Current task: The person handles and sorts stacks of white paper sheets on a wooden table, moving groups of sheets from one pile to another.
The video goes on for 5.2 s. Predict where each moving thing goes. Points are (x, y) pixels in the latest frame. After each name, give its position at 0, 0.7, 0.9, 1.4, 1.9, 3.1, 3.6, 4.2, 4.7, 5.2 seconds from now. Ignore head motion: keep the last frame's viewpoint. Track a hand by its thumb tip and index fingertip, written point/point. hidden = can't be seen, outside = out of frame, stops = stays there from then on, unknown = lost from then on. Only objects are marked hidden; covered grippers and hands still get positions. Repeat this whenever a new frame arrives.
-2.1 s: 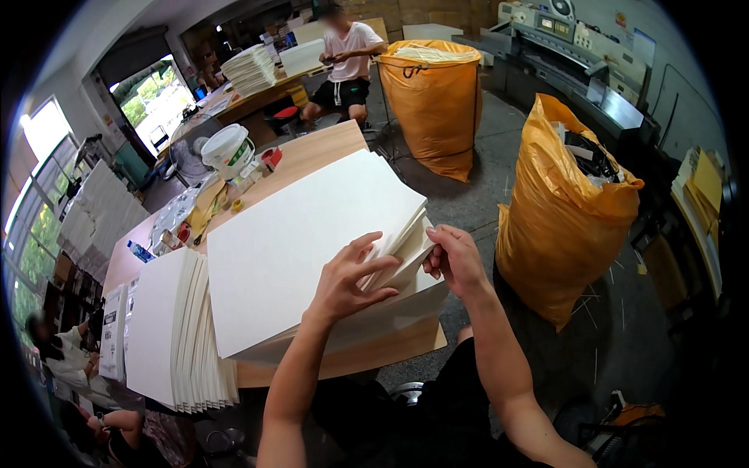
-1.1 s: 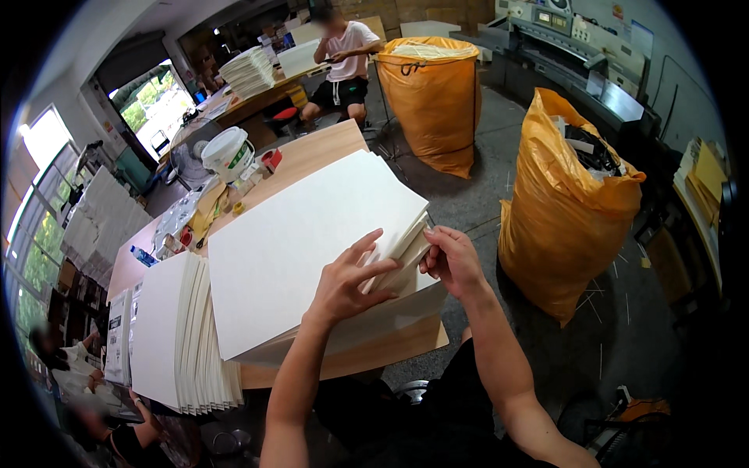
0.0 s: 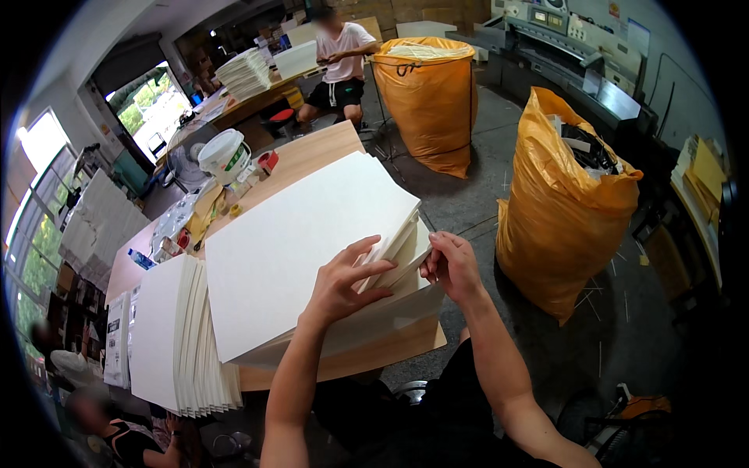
bundle of white paper sheets: (300, 246) (299, 247) (299, 248) (296, 249) (305, 254) (141, 312) (166, 324) (159, 332) stops
left hand: (384, 292)/(392, 265) (386, 293)/(395, 269) (388, 292)/(397, 269) (354, 294)/(361, 262) (256, 361)/(249, 355) (159, 413)/(153, 400) (161, 393)/(166, 383) (210, 383)/(210, 370) (221, 342)/(222, 329) (226, 343)/(227, 329)
right hand: (434, 233)/(436, 256) (434, 235)/(438, 256) (424, 274)/(433, 273) (393, 310)/(393, 276) (399, 304)/(411, 267) (161, 330)/(161, 309) (173, 320)/(188, 320) (476, 284)/(472, 289) (446, 251)/(437, 234) (464, 244)/(445, 230)

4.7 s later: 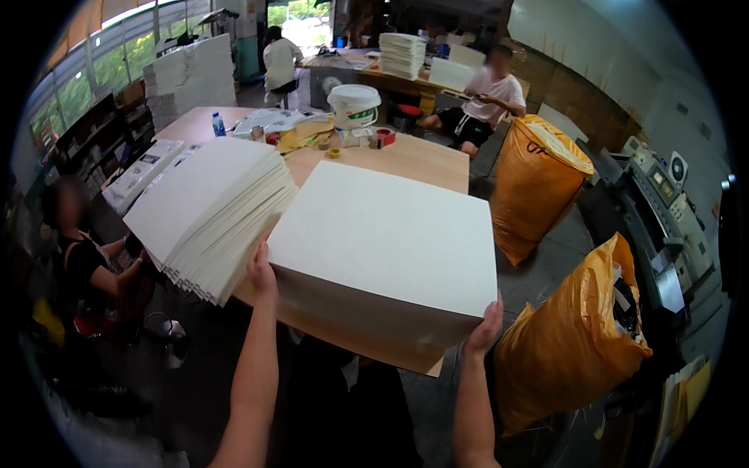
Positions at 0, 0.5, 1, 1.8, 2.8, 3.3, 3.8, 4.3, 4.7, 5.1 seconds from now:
left hand: (260, 242)/(268, 232) (265, 246)/(272, 236) (272, 239)/(281, 231) (308, 430)/(300, 432) (257, 244)/(269, 232) (253, 244)/(263, 234) (247, 244)/(263, 236) (241, 245)/(261, 233) (252, 248)/(260, 239) (236, 261)/(255, 257)
right hand: (495, 303)/(495, 287) (511, 307)/(502, 289) (512, 301)/(505, 286) (506, 299)/(501, 284) (504, 304)/(503, 288) (503, 311)/(499, 297) (501, 309)/(497, 293) (499, 305)/(493, 293) (495, 307)/(493, 293) (503, 323)/(490, 310)

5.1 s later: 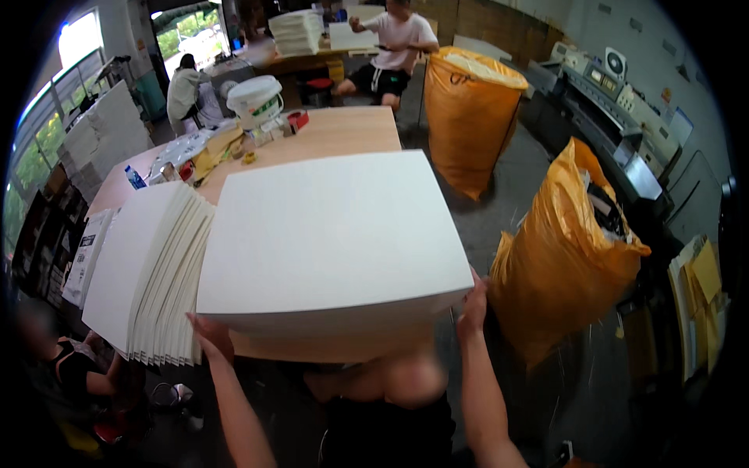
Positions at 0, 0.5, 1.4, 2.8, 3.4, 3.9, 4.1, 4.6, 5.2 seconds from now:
left hand: (190, 314)/(207, 300) (216, 316)/(223, 304) (381, 278)/(391, 269) (386, 273)/(404, 253) (392, 299)/(403, 268) (395, 299)/(408, 269) (389, 302)/(402, 268) (397, 291)/(419, 258) (397, 277)/(416, 268)
right hand: (484, 277)/(465, 265) (447, 291)/(433, 285) (470, 259)/(481, 281) (454, 230)/(455, 253) (481, 229)/(469, 262) (469, 232)/(468, 259) (462, 276)/(467, 280) (414, 306)/(414, 285) (455, 247)/(457, 268)

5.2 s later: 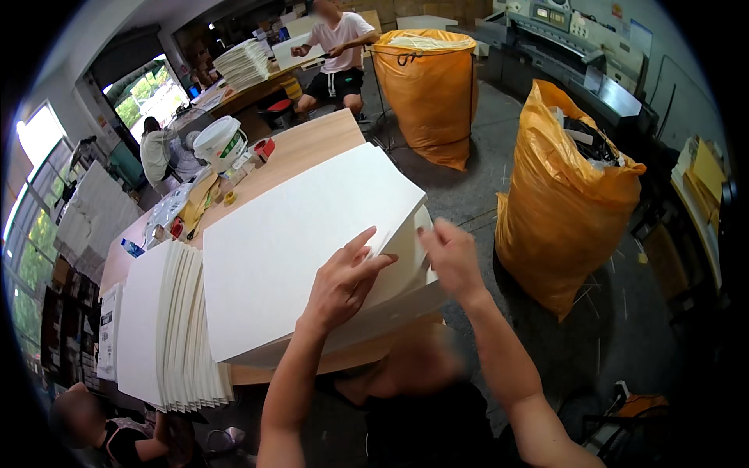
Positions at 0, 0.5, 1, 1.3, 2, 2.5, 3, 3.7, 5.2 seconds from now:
left hand: (377, 272)/(391, 258) (389, 295)/(387, 259) (381, 278)/(387, 254) (385, 292)/(388, 258) (385, 284)/(391, 260) (386, 291)/(392, 261) (388, 293)/(404, 257) (379, 267)/(400, 255) (391, 288)/(399, 258)
right hand: (424, 227)/(434, 246) (432, 218)/(440, 242) (424, 216)/(430, 242) (429, 214)/(434, 241) (432, 216)/(438, 242) (440, 219)/(443, 244) (411, 301)/(402, 278) (426, 231)/(440, 249) (435, 222)/(440, 246)

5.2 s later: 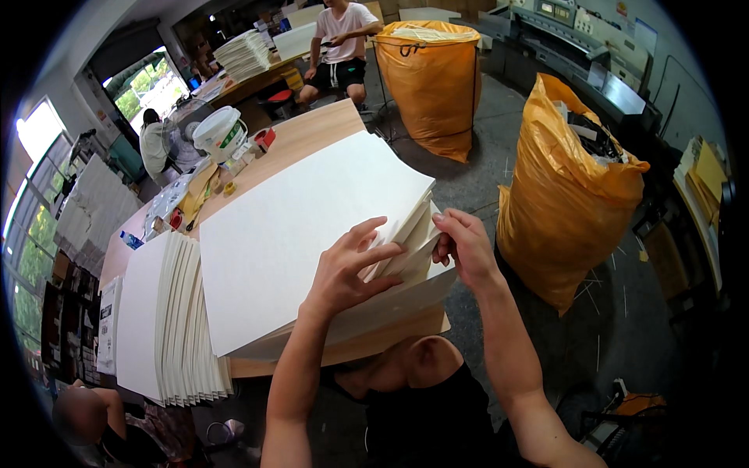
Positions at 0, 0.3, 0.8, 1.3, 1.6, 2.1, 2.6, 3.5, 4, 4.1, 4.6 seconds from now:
bundle of white paper sheets: (302, 232) (300, 231) (301, 231) (302, 231) (303, 231) (305, 232) (293, 270) (195, 307) (104, 304) (120, 305) (140, 323)
left hand: (393, 279)/(401, 250) (385, 265)/(401, 247) (390, 271)/(400, 247) (392, 279)/(402, 252) (390, 278)/(397, 250) (321, 299)/(318, 262) (277, 372)/(261, 359) (235, 407)/(220, 387) (128, 397)/(127, 388) (134, 386)/(137, 376) (139, 387)/(146, 379)
right hand: (439, 213)/(444, 237) (433, 216)/(442, 238) (440, 215)/(447, 238) (436, 213)/(441, 235) (429, 264)/(438, 256) (398, 300)/(406, 271) (410, 294)/(418, 251) (312, 306)/(304, 257) (122, 308)/(123, 287) (133, 300)/(137, 288) (163, 328)/(168, 312)

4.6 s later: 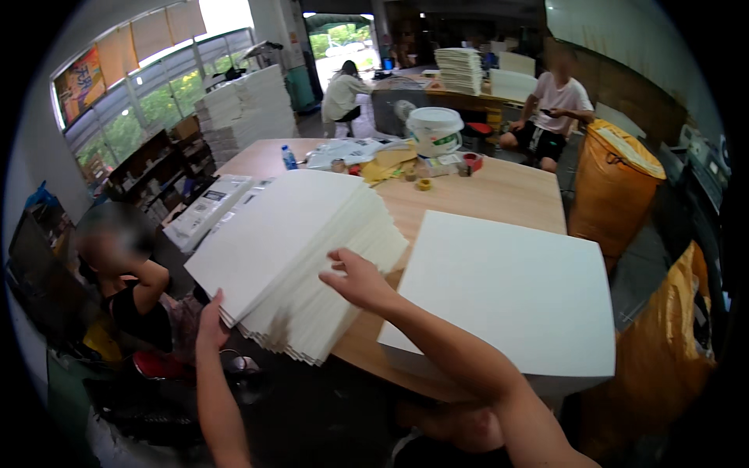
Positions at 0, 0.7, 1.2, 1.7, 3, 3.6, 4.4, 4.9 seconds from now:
bundle of white paper sheets: (269, 236) (316, 238) stops
left hand: (219, 290)/(232, 287) (558, 352)/(569, 347) (563, 357)/(574, 341) (564, 369)/(581, 316) (561, 372)/(582, 348) (559, 371)/(586, 347) (565, 366)/(590, 338) (564, 347)/(584, 342)
right hand: (323, 272)/(334, 259) (610, 361)/(601, 357) (619, 337)/(614, 357) (636, 328)/(624, 351) (628, 328)/(622, 348) (630, 338)/(623, 356) (604, 373)/(603, 376) (622, 337)/(617, 359)

